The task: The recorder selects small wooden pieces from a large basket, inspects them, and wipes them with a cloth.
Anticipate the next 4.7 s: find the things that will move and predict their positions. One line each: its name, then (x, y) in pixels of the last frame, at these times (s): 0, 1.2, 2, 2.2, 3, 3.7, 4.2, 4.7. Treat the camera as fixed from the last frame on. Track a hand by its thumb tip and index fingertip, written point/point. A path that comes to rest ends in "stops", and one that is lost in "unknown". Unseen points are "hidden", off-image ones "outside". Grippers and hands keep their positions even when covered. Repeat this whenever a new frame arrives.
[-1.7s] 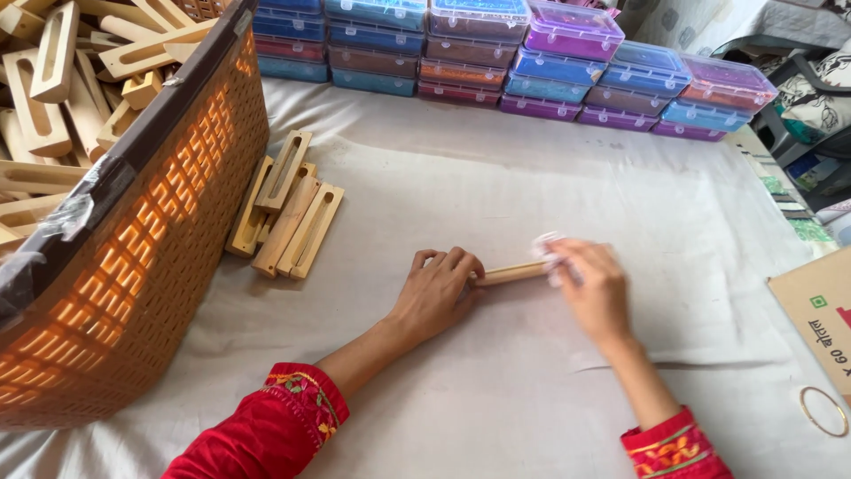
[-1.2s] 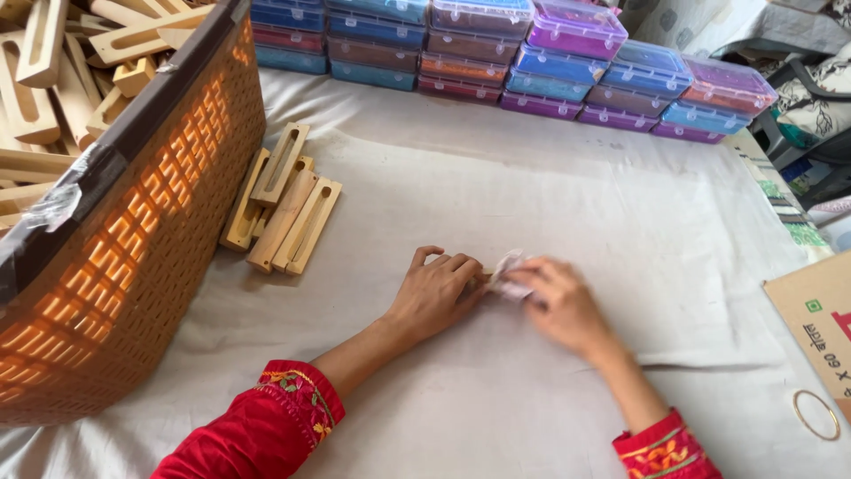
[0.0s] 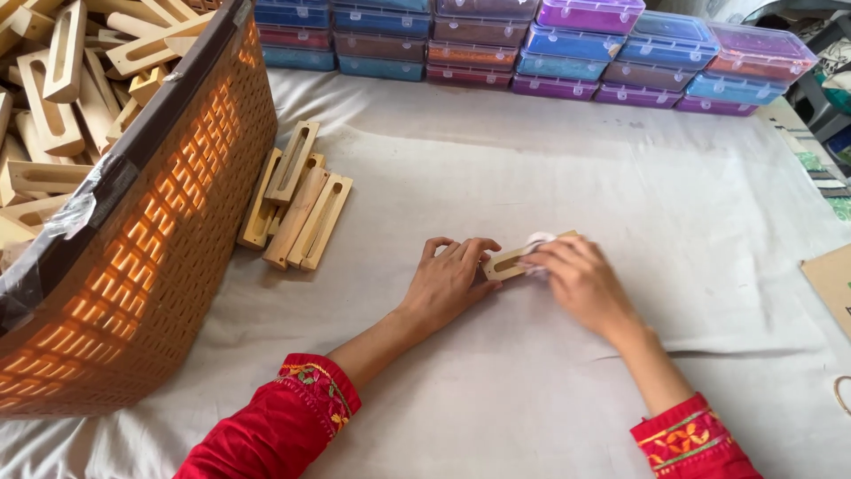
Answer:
white wiping cloth: (537, 249) (527, 253) (558, 253) (517, 269) (565, 238) (522, 266) (543, 265) (571, 247)
right hand: (546, 274)/(527, 262) (547, 268)/(518, 249) (557, 262)/(543, 253) (536, 269)/(518, 264) (550, 262)/(547, 244) (509, 295)/(508, 247) (503, 320)/(500, 241) (571, 264)/(558, 236)

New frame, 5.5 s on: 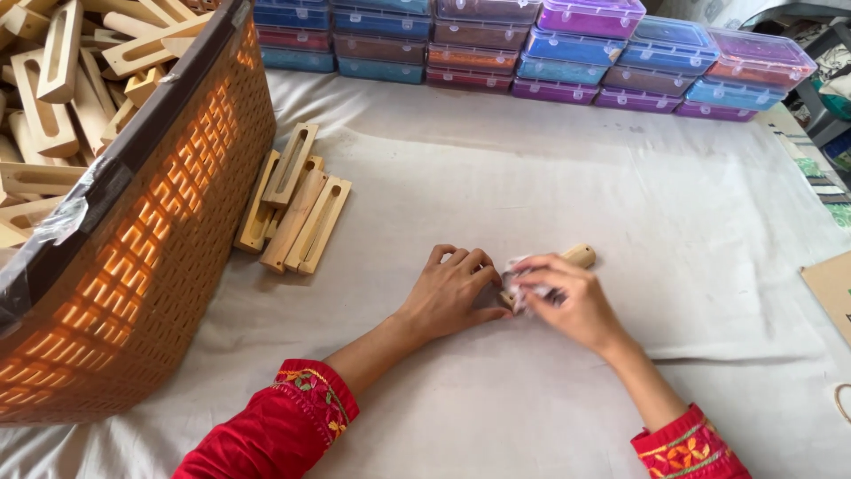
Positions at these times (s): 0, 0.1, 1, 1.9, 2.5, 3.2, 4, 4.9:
white wiping cloth: (523, 285) (518, 295) (571, 266) (521, 262) (522, 283) (563, 266) (504, 273) (534, 257)
slotted wooden piece: (556, 271) (556, 270) (537, 267) (543, 263) (544, 262) (530, 267) (545, 263) (539, 264)
left hand: (507, 316)/(492, 284) (500, 305)/(492, 278) (502, 295)/(485, 275) (498, 295)/(480, 272) (494, 293)/(482, 272) (499, 296)/(484, 274) (492, 292)/(479, 273) (495, 292)/(482, 267)
right hand: (521, 291)/(514, 279) (514, 306)/(508, 295) (573, 267)/(563, 245) (519, 298)/(507, 282) (546, 280)/(529, 265) (588, 274)/(575, 250) (519, 297)/(496, 286) (549, 284)/(530, 262)

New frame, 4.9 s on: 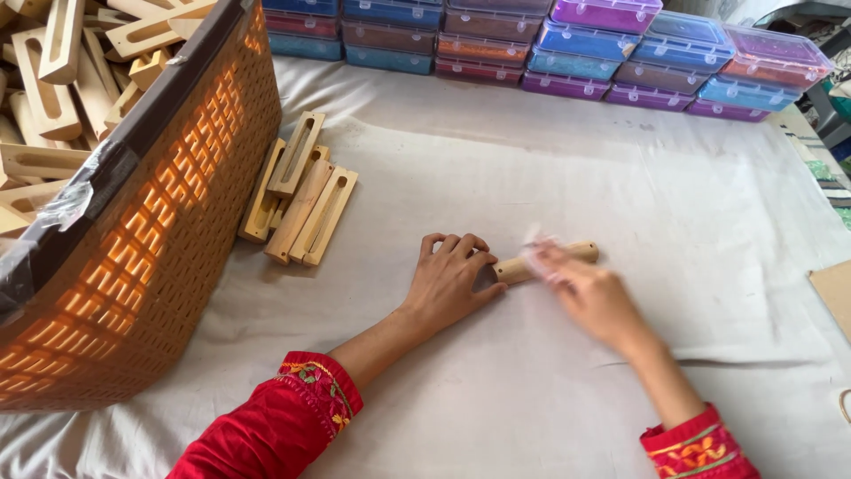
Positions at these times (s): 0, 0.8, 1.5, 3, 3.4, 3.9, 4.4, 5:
white wiping cloth: (540, 255) (524, 264) (585, 245) (511, 266) (513, 276) (514, 275) (502, 272) (558, 255)
left hand: (500, 290)/(488, 265) (502, 292)/(489, 270) (501, 288)/(488, 268) (500, 286)/(499, 243) (499, 288)/(498, 252) (501, 284)/(494, 246) (497, 281)/(492, 246) (504, 281)/(495, 235)
right hand: (555, 283)/(536, 260) (542, 288)/(530, 275) (599, 256)/(587, 242) (527, 284)/(518, 266) (520, 287)/(513, 267) (523, 283)/(513, 258) (523, 283)/(516, 261) (571, 265)/(553, 243)

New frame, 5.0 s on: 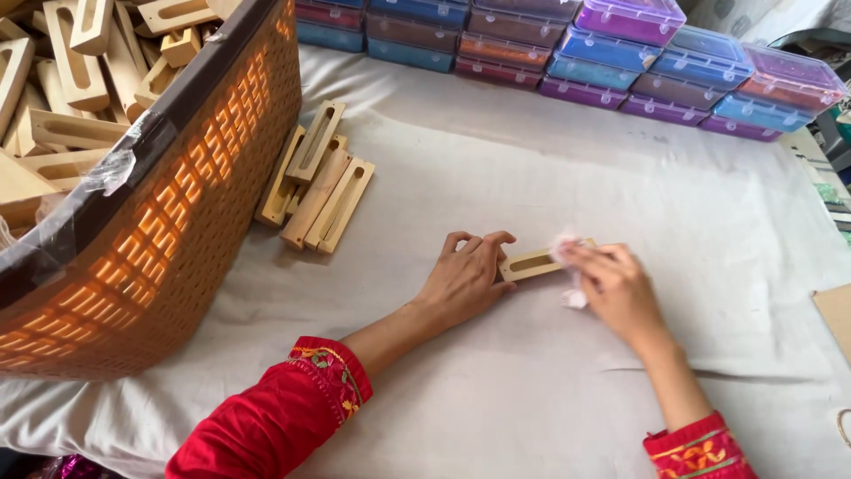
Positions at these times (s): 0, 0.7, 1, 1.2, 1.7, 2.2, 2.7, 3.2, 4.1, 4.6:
white wiping cloth: (569, 263) (579, 249) (565, 261) (537, 257) (581, 242) (541, 262) (561, 259) (589, 274) (687, 253) (606, 258)
slotted wooden piece: (544, 261) (548, 268) (540, 266) (552, 264) (550, 260) (550, 252) (543, 262) (544, 260) (671, 224) (680, 234)
slotted wooden piece: (342, 205) (342, 205) (342, 205) (342, 205) (342, 205) (342, 205) (342, 205) (342, 205) (378, 187) (500, 248)
left hand: (514, 285)/(509, 239) (511, 268)/(512, 257) (510, 283)/(505, 261) (505, 283)/(507, 257) (515, 277)/(508, 255) (519, 291)/(512, 262) (508, 283)/(509, 252) (505, 276)/(507, 252) (369, 212)/(383, 172) (447, 257)/(467, 227)
right hand: (581, 274)/(565, 251) (589, 265)/(578, 246) (568, 270)/(555, 249) (547, 285)/(532, 266) (592, 265)/(577, 245) (548, 279)/(540, 259) (570, 276)/(565, 256) (579, 277)/(581, 253) (693, 262)/(686, 246) (599, 276)/(594, 254)

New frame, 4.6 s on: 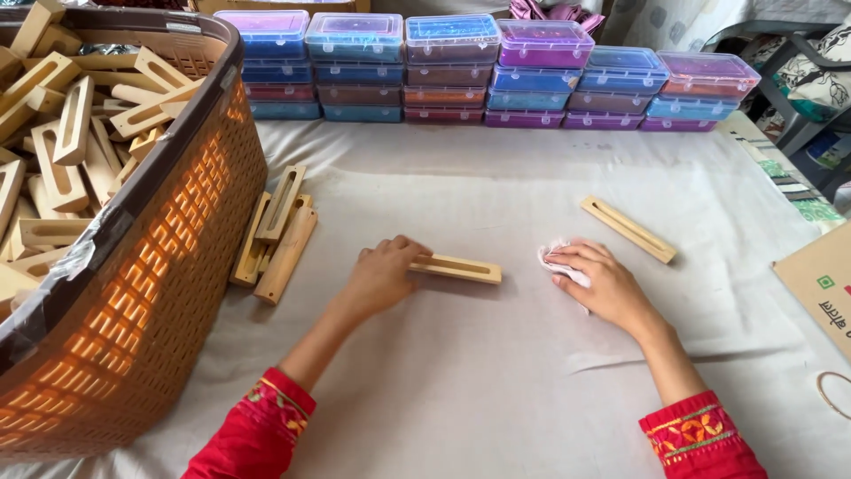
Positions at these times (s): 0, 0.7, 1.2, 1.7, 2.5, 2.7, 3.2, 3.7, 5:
white wiping cloth: (561, 262) (522, 289) (508, 289) (523, 283) (543, 288) (537, 289) (522, 298) (517, 303) (531, 286)
slotted wooden piece: (455, 269) (497, 272) (506, 268) (502, 271) (492, 280) (494, 278) (503, 277) (508, 276) (493, 260)
left hand: (414, 285)/(428, 254) (475, 304)/(468, 253) (477, 304)/(472, 273) (471, 302)/(473, 268) (462, 276)/(458, 263) (465, 275)/(463, 270) (483, 304)/(482, 272) (483, 302)/(481, 274) (465, 281)/(453, 268)
right hand: (558, 280)/(550, 260) (530, 286)/(512, 270) (511, 295)/(497, 281) (520, 288)/(513, 274) (515, 294)/(521, 265) (514, 297)/(519, 266) (502, 308)/(501, 262) (501, 304)/(494, 269) (510, 296)/(527, 287)

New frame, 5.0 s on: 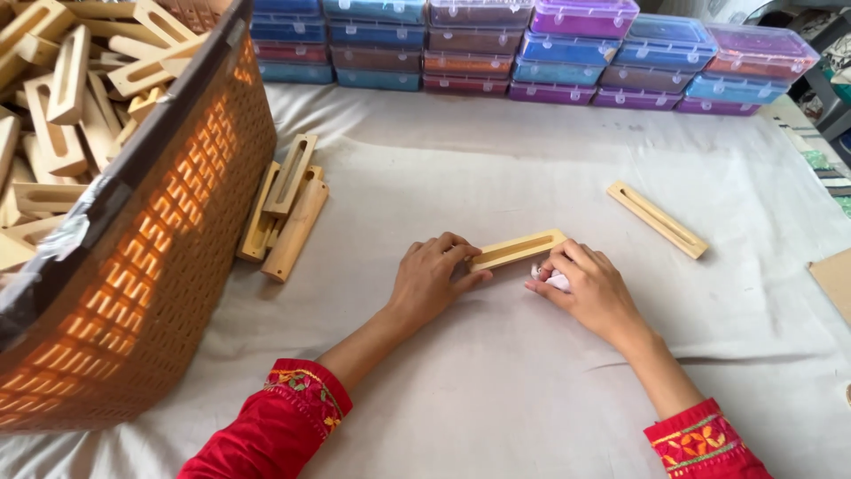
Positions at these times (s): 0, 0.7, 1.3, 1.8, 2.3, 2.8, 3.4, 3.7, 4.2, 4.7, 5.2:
white wiping cloth: (553, 278) (493, 275) (523, 272) (525, 273) (530, 266) (546, 267) (534, 270) (497, 275) (498, 264) (488, 266) (496, 267)
slotted wooden piece: (517, 250) (527, 260) (522, 260) (522, 259) (520, 257) (520, 257) (512, 275) (532, 261) stops
left hand: (483, 270)/(471, 255) (474, 283)/(479, 241) (483, 289)/(482, 251) (485, 289)/(483, 251) (484, 285)/(480, 241) (487, 282)/(483, 256) (490, 295)/(486, 273) (488, 290)/(492, 243) (486, 291)/(489, 245) (486, 291)/(482, 254) (488, 296)/(482, 257)
right hand: (530, 287)/(549, 279) (522, 294)/(490, 278) (526, 283)/(518, 262) (529, 280)/(516, 263) (548, 278)/(505, 253) (560, 271)/(523, 249) (535, 276)/(522, 253) (504, 300)/(483, 275) (517, 291)/(488, 275) (509, 301)/(483, 274) (516, 291)/(492, 271)

